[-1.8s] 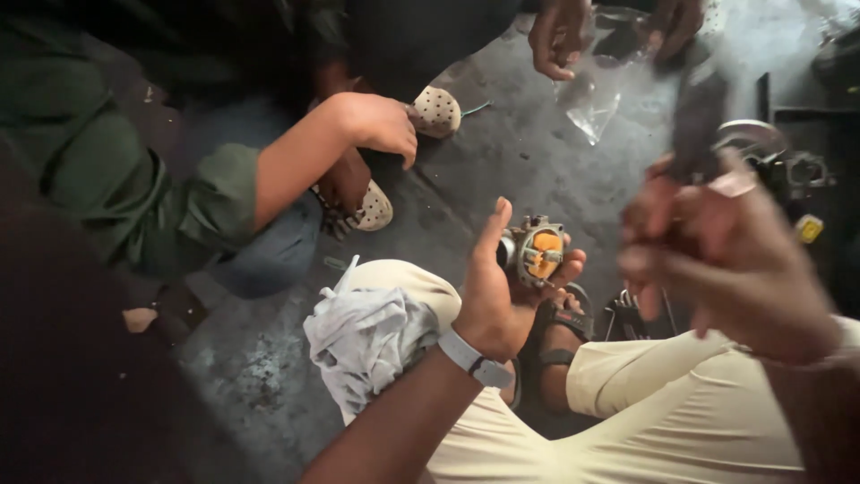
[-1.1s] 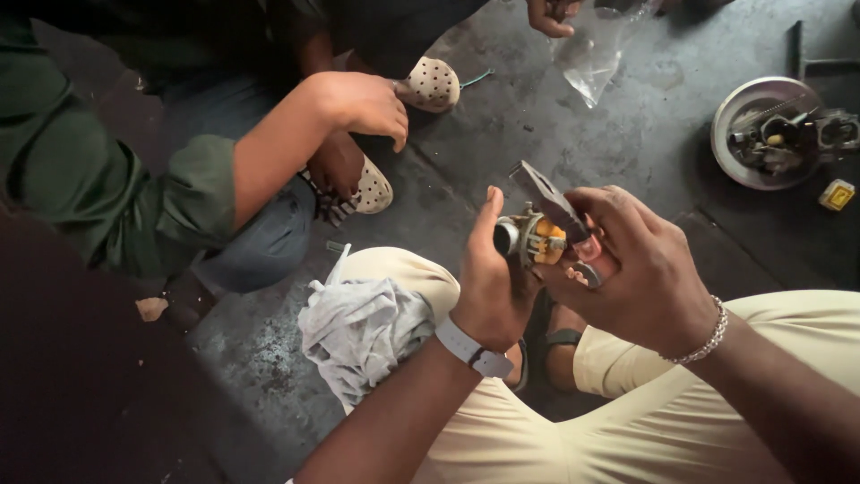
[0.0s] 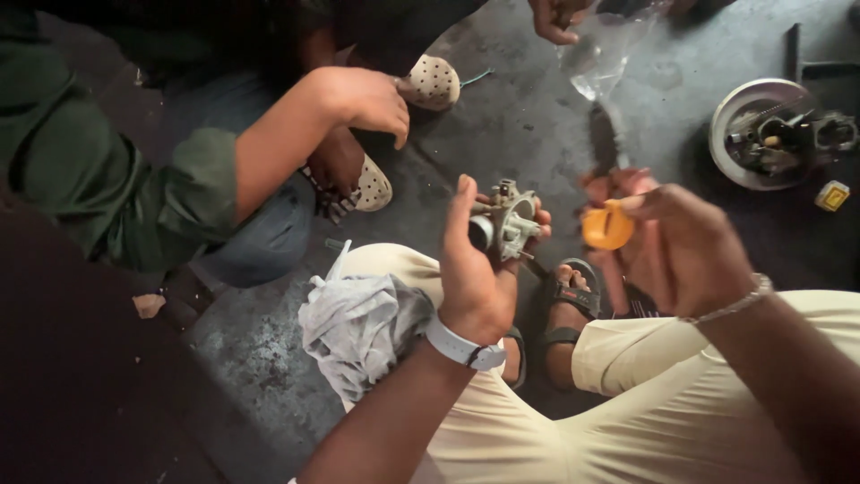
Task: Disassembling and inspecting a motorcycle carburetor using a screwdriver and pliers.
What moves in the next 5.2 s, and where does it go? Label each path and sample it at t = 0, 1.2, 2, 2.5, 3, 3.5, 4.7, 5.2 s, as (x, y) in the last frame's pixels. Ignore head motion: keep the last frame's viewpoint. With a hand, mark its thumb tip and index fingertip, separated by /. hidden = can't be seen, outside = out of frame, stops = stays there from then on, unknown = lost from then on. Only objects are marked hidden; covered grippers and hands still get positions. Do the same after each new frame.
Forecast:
metal carburetor body: (507, 225) (523, 223) (515, 223) (517, 225) (515, 220) (513, 211) (532, 202) (533, 208)
orange carburetor float: (607, 227) (586, 214) (630, 2) (593, 83) stops
red-handled pliers: (614, 181) (622, 179) outside outside (656, 220) (620, 221) (606, 228) (604, 227)
left hand: (464, 182)/(505, 197) (487, 191)/(497, 192) (485, 181)/(501, 196) (486, 179)/(527, 204) (482, 178)/(505, 186) (472, 178)/(504, 171) (470, 190)/(514, 158) (479, 189)/(526, 161)
right hand: (645, 202)/(598, 183) (596, 203)/(586, 175) outside outside (633, 259)/(623, 216) (619, 265)/(603, 239) (612, 272)/(618, 203) (619, 275)/(622, 209)

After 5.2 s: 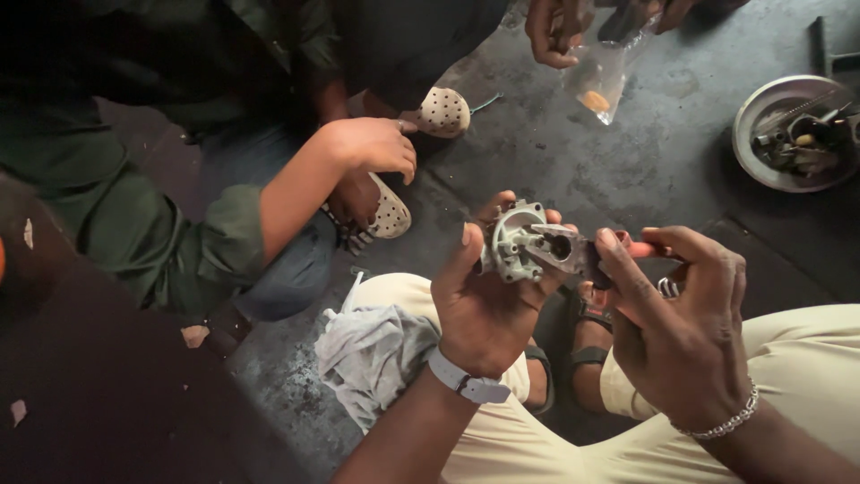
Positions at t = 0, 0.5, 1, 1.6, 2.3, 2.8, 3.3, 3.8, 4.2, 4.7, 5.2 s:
metal carburetor body: (519, 242) (515, 240) (526, 247) (509, 254) (556, 255) (558, 255) (559, 256) (562, 256) (555, 259) stops
red-handled pliers: (591, 255) (585, 253) (593, 267) (620, 270) (645, 270) (657, 268) (646, 267) (671, 264) (651, 264) (654, 274) (648, 272)
left hand: (465, 228)/(510, 197) (457, 227)/(508, 197) (476, 222)/(520, 201) (465, 209)/(527, 228) (569, 265)/(548, 219) (572, 266)/(548, 218) (575, 270)/(551, 222) (575, 267)/(554, 219) (561, 267)/(540, 220) stops
right hand: (613, 301)/(604, 239) (610, 291)/(593, 242) (613, 295)/(600, 244) (613, 277)/(617, 245) (612, 271)/(600, 279) (610, 281)/(606, 276) (607, 275)/(596, 275) (609, 282)/(610, 264) (606, 271)/(604, 259) (605, 283)/(600, 272) (603, 279)/(599, 269)

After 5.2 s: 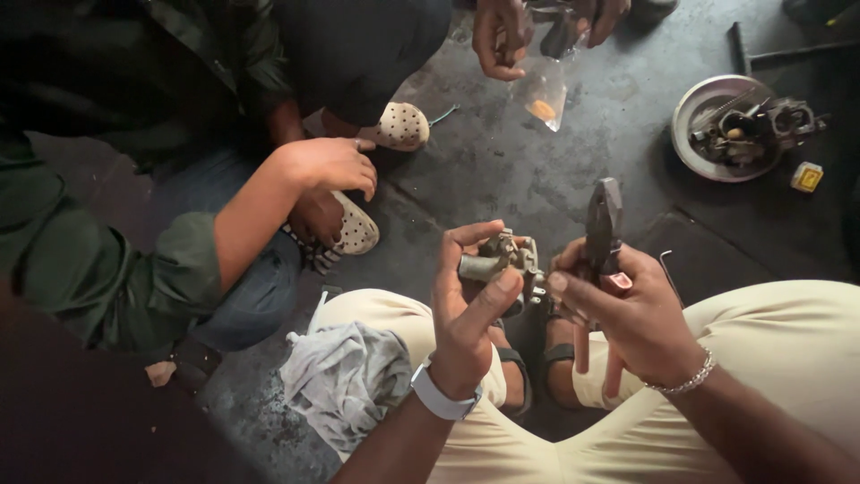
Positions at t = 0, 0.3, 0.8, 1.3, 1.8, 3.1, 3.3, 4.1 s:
metal carburetor body: (503, 263) (497, 263) (497, 266) (497, 268) (477, 266) (421, 245) (456, 253) (484, 267)
red-handled pliers: (601, 266) (602, 264) (603, 264) (595, 268) (639, 216) hidden hidden hidden
small brass jet: hidden hidden (536, 284) (537, 286) (571, 196) hidden hidden hidden
long steel screwdriver shaft: hidden hidden hidden hidden hidden (684, 347) (688, 369) hidden
left hand: (511, 273)/(496, 225) (508, 278)/(492, 226) (510, 284)/(492, 229) (512, 289)/(493, 231) (464, 272)/(460, 229) (413, 195)/(442, 209) (446, 207)/(462, 204) (461, 223)/(495, 226)
right hand: (559, 277)/(556, 267) (556, 286)/(556, 270) (554, 285)/(557, 269) (552, 286)/(548, 277) (584, 206)/(592, 197) (628, 369)/(631, 369) (662, 382)/(669, 394) (715, 344)/(722, 348)

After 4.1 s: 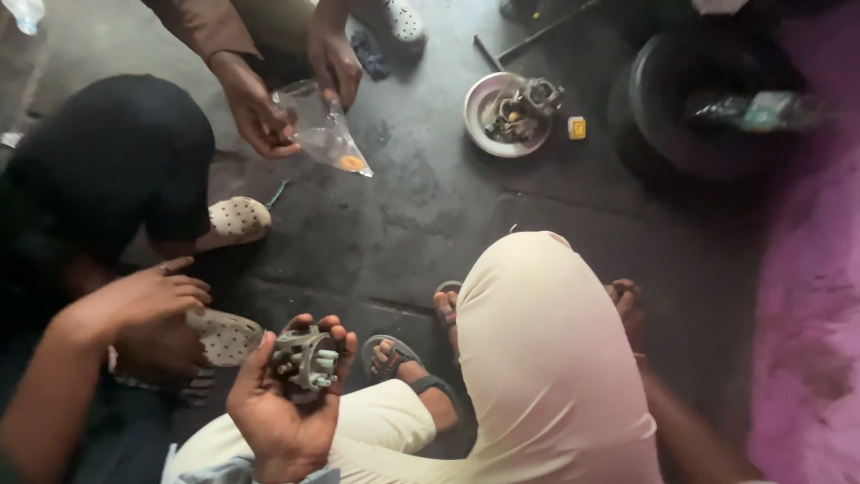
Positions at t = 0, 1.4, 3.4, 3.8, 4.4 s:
metal carburetor body: (306, 362) (295, 391) (286, 362) (279, 365) (297, 407)
long steel screwdriver shaft: hidden (312, 244) hidden (473, 269) (365, 291)
yellow screwdriver handle: hidden (261, 330) hidden (569, 407) (485, 398)
left hand: (259, 334)/(301, 317) (231, 378)/(243, 352) (235, 345)/(268, 326) (246, 362)/(252, 343) (262, 396)/(265, 371)
right hand: (587, 292)/(594, 292) (400, 305)/(376, 283) unknown

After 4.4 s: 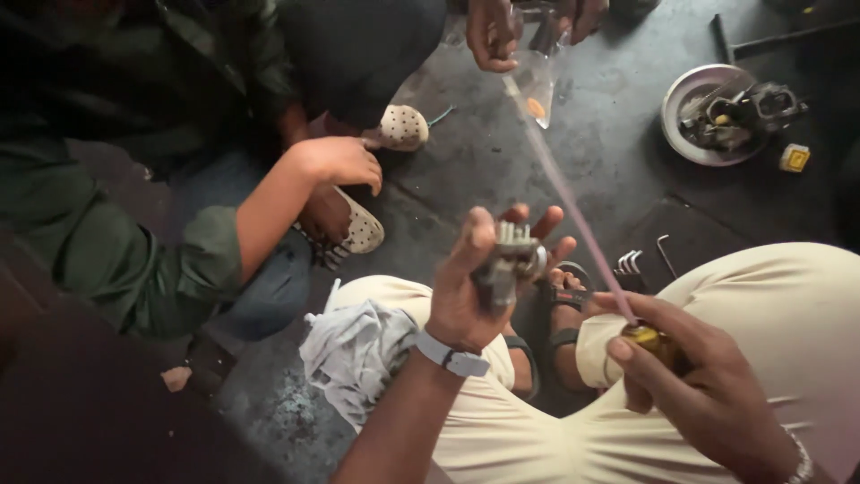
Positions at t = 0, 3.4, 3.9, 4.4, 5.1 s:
metal carburetor body: (511, 262) (467, 250) stops
long steel screwdriver shaft: (568, 202) (595, 359) (598, 358) stops
yellow screwdriver handle: (652, 347) (745, 473) stops
left hand: (488, 238)/(492, 220) (447, 223)/(460, 220) stops
right hand: (622, 350)/(611, 302) (765, 466)/(741, 432) (746, 459)/(720, 430) (764, 437)/(737, 416) (755, 463)/(719, 435)

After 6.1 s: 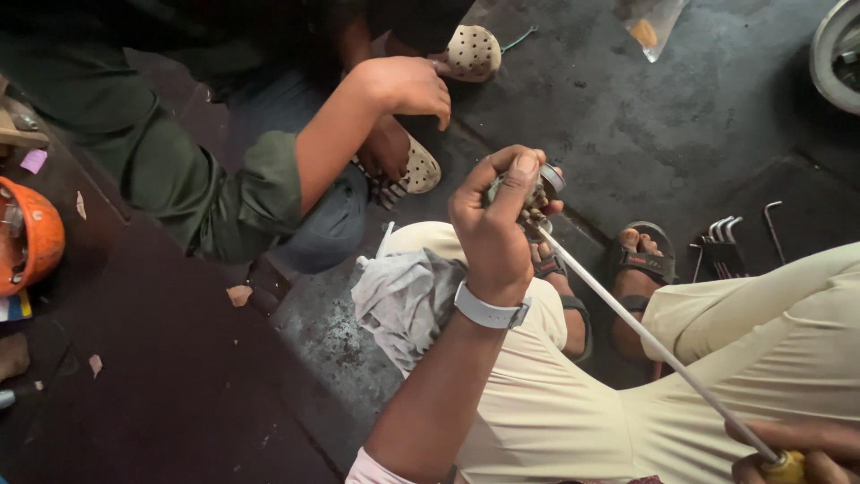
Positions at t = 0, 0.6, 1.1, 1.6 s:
long steel screwdriver shaft: (653, 342) (634, 316) stops
right hand: (831, 437)/(786, 428) (758, 449)/(739, 413) unknown

